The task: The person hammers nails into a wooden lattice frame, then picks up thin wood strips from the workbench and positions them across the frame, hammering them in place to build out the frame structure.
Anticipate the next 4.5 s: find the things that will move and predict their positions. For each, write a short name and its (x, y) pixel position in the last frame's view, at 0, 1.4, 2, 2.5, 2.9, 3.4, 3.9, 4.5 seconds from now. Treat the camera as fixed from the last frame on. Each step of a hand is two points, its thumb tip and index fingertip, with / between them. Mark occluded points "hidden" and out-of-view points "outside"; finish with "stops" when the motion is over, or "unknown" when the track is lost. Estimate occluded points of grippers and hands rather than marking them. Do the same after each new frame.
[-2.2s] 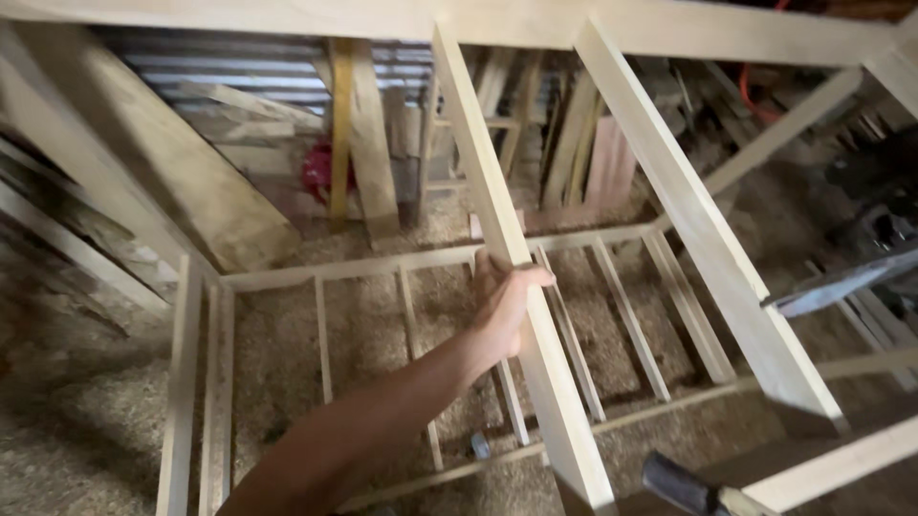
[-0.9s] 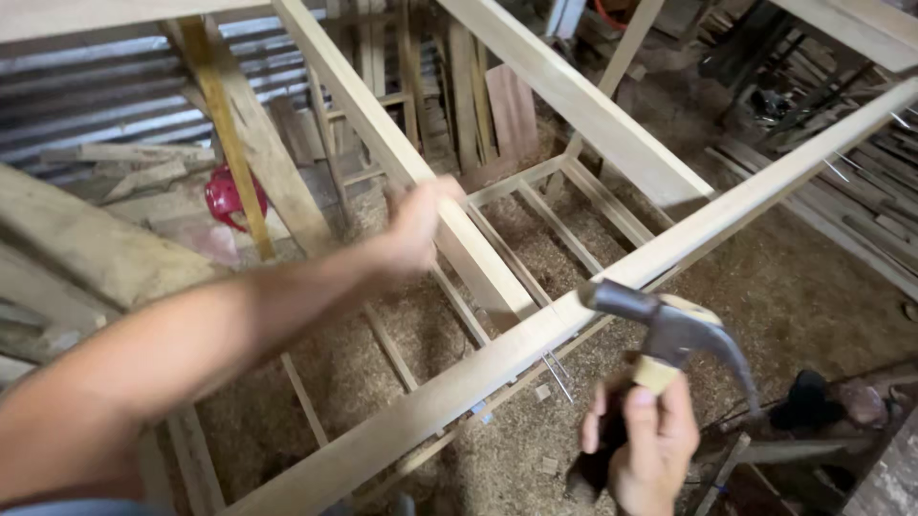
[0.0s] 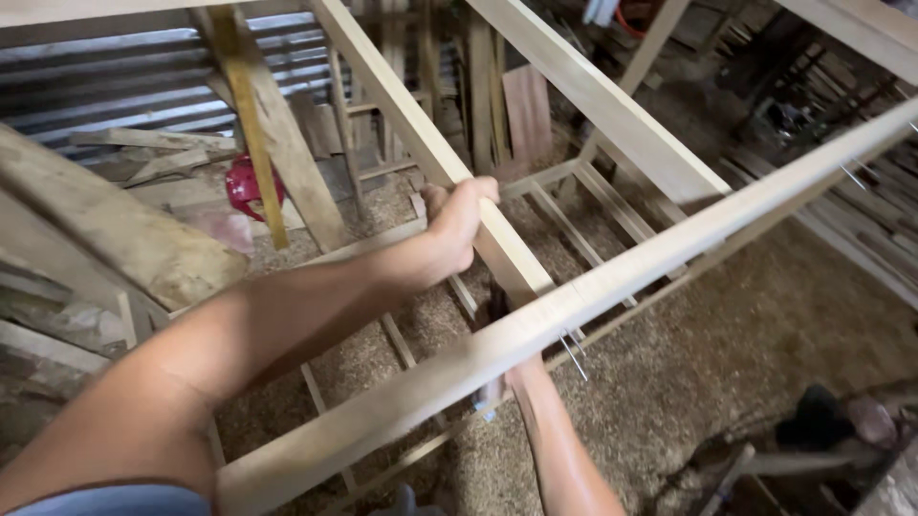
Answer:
claw hammer: (495, 318) (475, 188) (609, 437) (643, 407) (640, 369) (635, 357) (687, 397) (679, 403)
pale wooden crosspiece: (427, 151) (438, 155) (457, 170) (455, 170) (465, 172) (461, 173) (462, 165) (452, 168)
left hand: (493, 191)/(453, 179) (504, 193)/(483, 191) (512, 195)/(468, 187) (548, 232)/(463, 218) (553, 229)/(470, 220) (555, 229)/(468, 222) (555, 225)/(472, 221) (547, 228)/(463, 220)
right hand: (513, 300)/(497, 304) (493, 237)/(477, 245) (614, 447)/(588, 426) (635, 428)/(631, 400) (625, 382)/(694, 343) (621, 373)/(711, 325) (669, 414)/(761, 375) (665, 425)/(759, 383)

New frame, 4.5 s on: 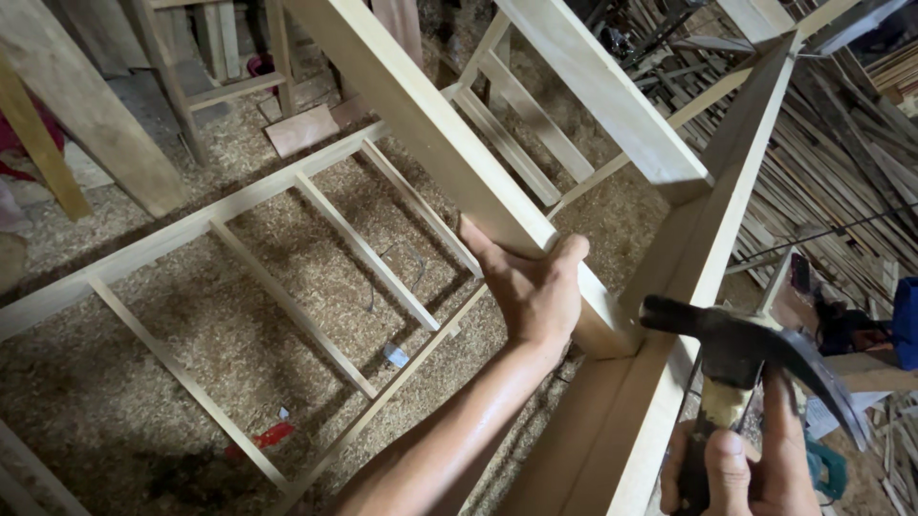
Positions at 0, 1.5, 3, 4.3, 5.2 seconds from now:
claw hammer: (723, 404) (692, 408) (667, 354) (703, 391) (664, 347)
pale wooden crosspiece: (438, 151) (432, 130) (388, 80) (478, 163) (435, 106)
left hand: (583, 237)/(448, 215) (526, 208)/(458, 182) (482, 146)/(443, 131) (649, 343)/(722, 297) (508, 234)/(524, 233)
right hand: (726, 434)/(787, 377) (675, 437)/(717, 405) (695, 400)/(727, 411) (774, 461)/(772, 437) (725, 396)/(726, 401)

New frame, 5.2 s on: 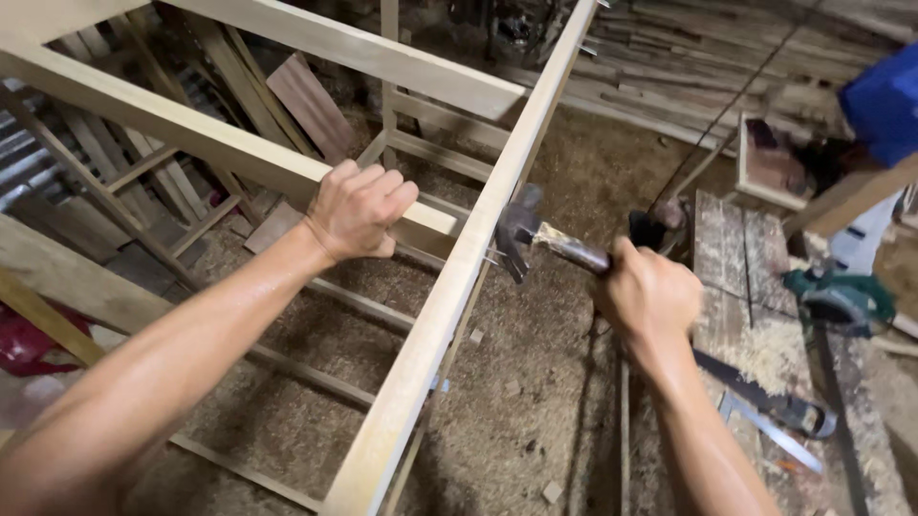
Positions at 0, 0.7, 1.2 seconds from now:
claw hammer: (558, 241) (562, 261) (616, 265)
right hand: (622, 254)/(626, 257) (586, 306)/(619, 314) (609, 299)/(576, 317)

